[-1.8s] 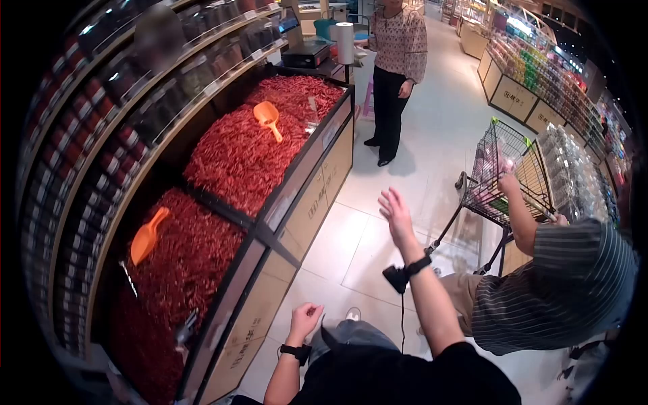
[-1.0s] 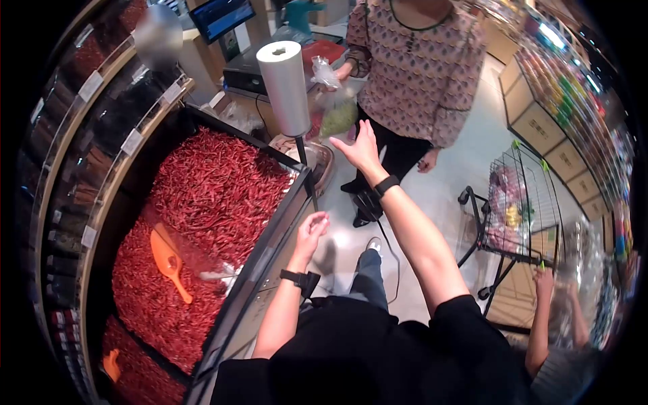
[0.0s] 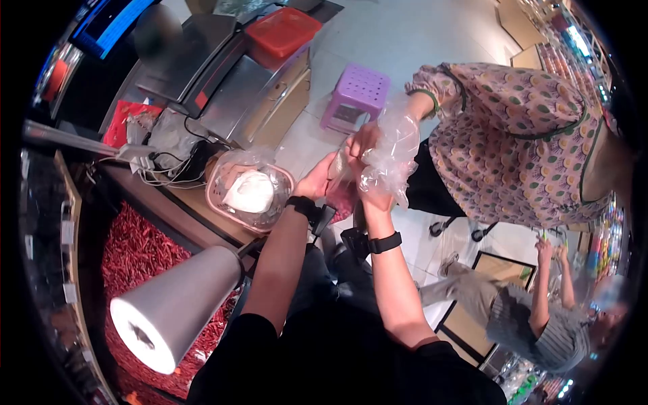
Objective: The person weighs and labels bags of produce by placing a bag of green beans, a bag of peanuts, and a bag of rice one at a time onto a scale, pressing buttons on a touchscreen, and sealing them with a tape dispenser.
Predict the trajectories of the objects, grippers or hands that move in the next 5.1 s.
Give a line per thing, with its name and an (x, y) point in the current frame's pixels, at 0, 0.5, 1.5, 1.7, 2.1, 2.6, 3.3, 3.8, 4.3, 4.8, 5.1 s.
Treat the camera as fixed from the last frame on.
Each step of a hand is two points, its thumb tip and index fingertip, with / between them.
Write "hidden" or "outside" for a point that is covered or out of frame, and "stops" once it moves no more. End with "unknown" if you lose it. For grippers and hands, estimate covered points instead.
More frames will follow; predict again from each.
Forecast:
clear bag of green mung beans: hidden hidden hidden hidden (230, 76) (232, 79) (234, 82) (251, 69) (267, 57) stops
clear bag of red peanuts: (341, 199) (343, 218) (295, 119) (295, 77) hidden hidden hidden hidden hidden hidden hidden
clear bag of white rice: (346, 167) (342, 177) (279, 81) (282, 44) (227, 75) (237, 75) (239, 69) (245, 41) (251, 8) (272, 7) (263, 7)
red plastic basket: (282, 33) (282, 33) (282, 33) (282, 33) (282, 33) (282, 33) (282, 33) (282, 33) (313, 23) hidden hidden
left hand: (338, 148)/(355, 153) (329, 179)/(335, 173) (270, 106)/(269, 100) (271, 65)/(272, 65) (221, 109)/(228, 96) (237, 93)/(239, 92) (256, 55)/(234, 73) (267, 38)/(245, 50) (315, 47)/(314, 45) (286, 54)/(267, 50) (283, 50)/(268, 45)
right hand: (351, 151)/(365, 144) (356, 171)/(360, 164) (293, 65)/(298, 73) (295, 27)/(295, 37) (227, 40)/(213, 50) (236, 59)/(222, 63) (254, 62)/(241, 65) (246, 36)/(236, 36) (263, 12)/(257, 11) (270, 8)/(271, 5) (267, 11)/(266, 7)

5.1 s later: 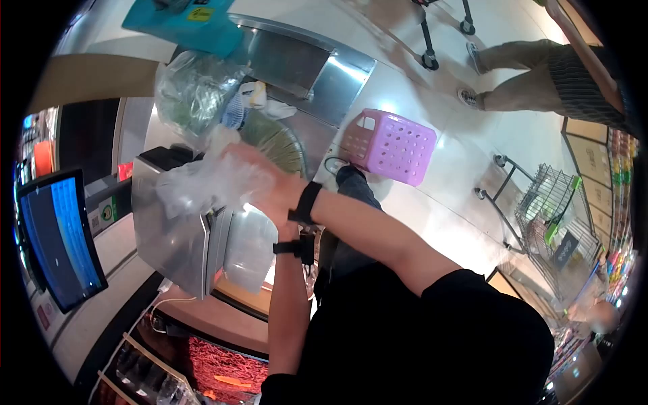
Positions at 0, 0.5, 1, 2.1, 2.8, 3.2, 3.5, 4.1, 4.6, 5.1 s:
clear bag of green mung beans: (273, 145) (273, 145) (273, 145) (238, 256) (156, 250) (145, 273) (143, 284) stops
clear bag of red peanuts: hidden (265, 187) (248, 202) hidden (269, 197) stops
clear bag of white rice: (223, 147) (225, 167) stops
left hand: (294, 186)/(267, 175) (280, 196)/(221, 195) (260, 187)/(246, 171) (223, 349)/(163, 298) (158, 289)/(147, 290) (189, 305)/(183, 305) (202, 310)/(200, 307) (196, 312)/(196, 309) (189, 311)/(191, 311) (194, 315)/(196, 314)
right hand: (234, 185)/(228, 164) (252, 170)/(244, 164) (256, 175)/(246, 167) (161, 371)/(161, 364) (134, 271)/(128, 270) (173, 312)/(148, 299) (201, 310)/(189, 293) (200, 310)/(195, 294) (105, 353)/(98, 347) (69, 296)/(68, 301)

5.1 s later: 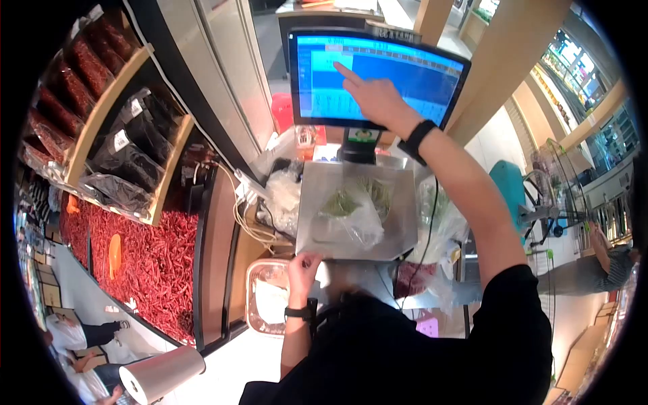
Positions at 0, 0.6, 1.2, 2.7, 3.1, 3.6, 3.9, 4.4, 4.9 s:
clear bag of green mung beans: (358, 204) (385, 206) (399, 234) (449, 304) (434, 276) (498, 281) (520, 273) (499, 242) (499, 239)
left hand: (320, 253)/(316, 254) (378, 216)/(381, 180) (407, 210)/(395, 214) (417, 275)/(439, 285) (403, 272)/(429, 262) (472, 255)/(494, 259) (513, 262)/(515, 264) (505, 247)/(497, 238) (498, 247)/(490, 237)
right hand: (363, 94)/(354, 87) (490, 275)/(497, 270) (430, 292)/(456, 269) (505, 288)/(484, 290) (472, 250)/(468, 246) (531, 265)/(526, 267) (540, 252)/(534, 261) (528, 234)/(528, 229) (520, 240)/(521, 233)

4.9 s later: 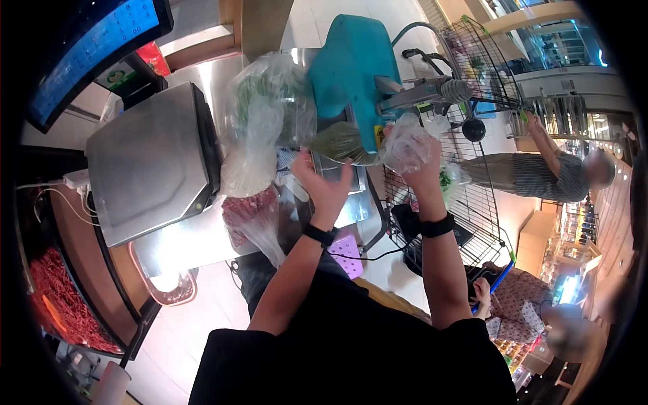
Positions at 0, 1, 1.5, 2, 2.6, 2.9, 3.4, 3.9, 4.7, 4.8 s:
clear bag of green mung beans: (344, 145) (372, 150) (361, 161) (359, 161) (391, 234) (368, 266) (262, 366) (162, 374) (155, 378) (144, 374)
bag sealer's metal lever with black knob: (473, 130) (443, 174) (397, 202) (473, 127) (473, 127) (473, 127) (473, 127) (473, 127) hidden hidden
left hand: (348, 157)/(326, 143) (389, 142)/(382, 142) (378, 140)/(378, 138) (402, 149)/(408, 145) (421, 252)/(426, 248) (389, 297)/(395, 290) (272, 404)/(268, 401) (161, 396)/(156, 388) (120, 393)/(129, 377) (101, 390)/(114, 383)
right hand: (391, 143)/(388, 131) (434, 152)/(429, 170) (396, 181)/(392, 190) (511, 143)/(498, 132) (398, 244)/(393, 238) (385, 248)/(376, 247) (311, 239)/(311, 230) (210, 206)/(216, 202) (206, 314)/(207, 309) (194, 347)/(191, 338)

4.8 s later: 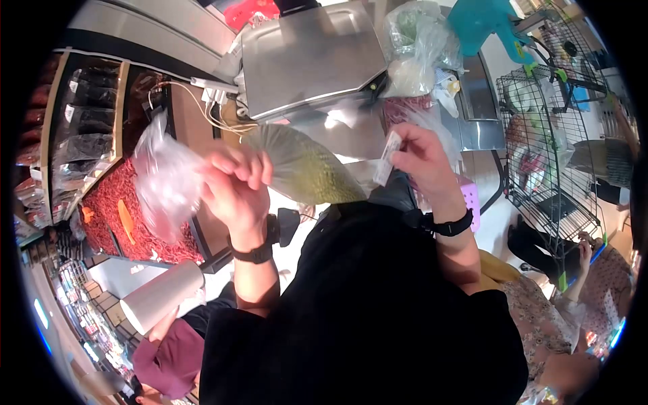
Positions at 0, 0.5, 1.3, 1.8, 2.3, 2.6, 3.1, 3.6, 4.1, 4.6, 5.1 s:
clear bag of green mung beans: (302, 167) (291, 128) (336, 135) (482, 173) (498, 206) (497, 148) (493, 91) (481, 91) stops
clear bag of red peanuts: (407, 113) (407, 113) (407, 113) (407, 113) (416, 109) (412, 110) (424, 106) (432, 103) (432, 77) (322, 26) (294, 16)
left hand: (194, 169)/(232, 167) (100, 101)/(130, 103) (195, 80)/(267, 99) (510, 206)/(528, 189) (440, 157)/(464, 120) (434, 128)/(444, 114) (430, 96)/(430, 104) (414, 82)/(422, 96) (439, 93)/(422, 46) (312, 39)/(321, 29) (307, 17)/(308, 2)
right hand: (392, 149)/(391, 139) (335, 154)/(343, 135) (342, 210)/(382, 125) (482, 196)/(497, 176) (513, 192)/(510, 192) (520, 149)/(511, 147) (509, 87)/(503, 89) (496, 104)/(510, 97) (427, 64)/(410, 65) outside/(343, 1) (318, 35)/(318, 41)

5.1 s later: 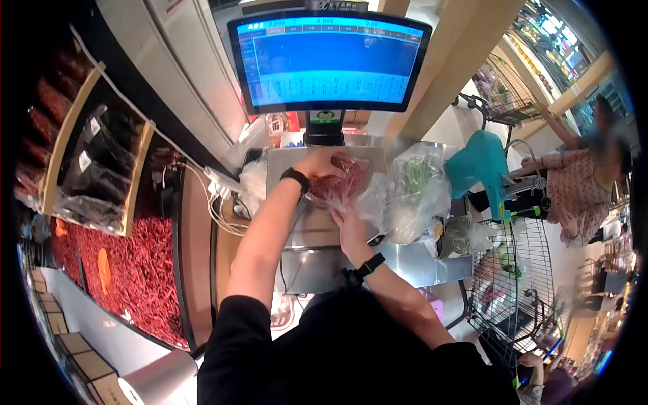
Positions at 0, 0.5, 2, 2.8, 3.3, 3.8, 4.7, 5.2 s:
clear bag of red peanuts: (340, 182) (336, 186) (336, 186) (336, 186) (336, 186) (335, 182) (437, 286) (487, 291)
left hand: (343, 172)/(345, 151) (284, 206)/(277, 198) (242, 235)/(238, 259) (279, 86)/(278, 79) (310, 217)/(323, 185) (346, 214)/(355, 201) (404, 258)/(409, 261) (474, 296)/(479, 268)
right hand: (349, 196)/(345, 196) (346, 231)/(351, 219) (393, 281)/(416, 278) (413, 269)/(430, 277) (431, 207)/(439, 202) (407, 213)/(414, 194) (457, 297)/(434, 307) (516, 273)/(497, 275)

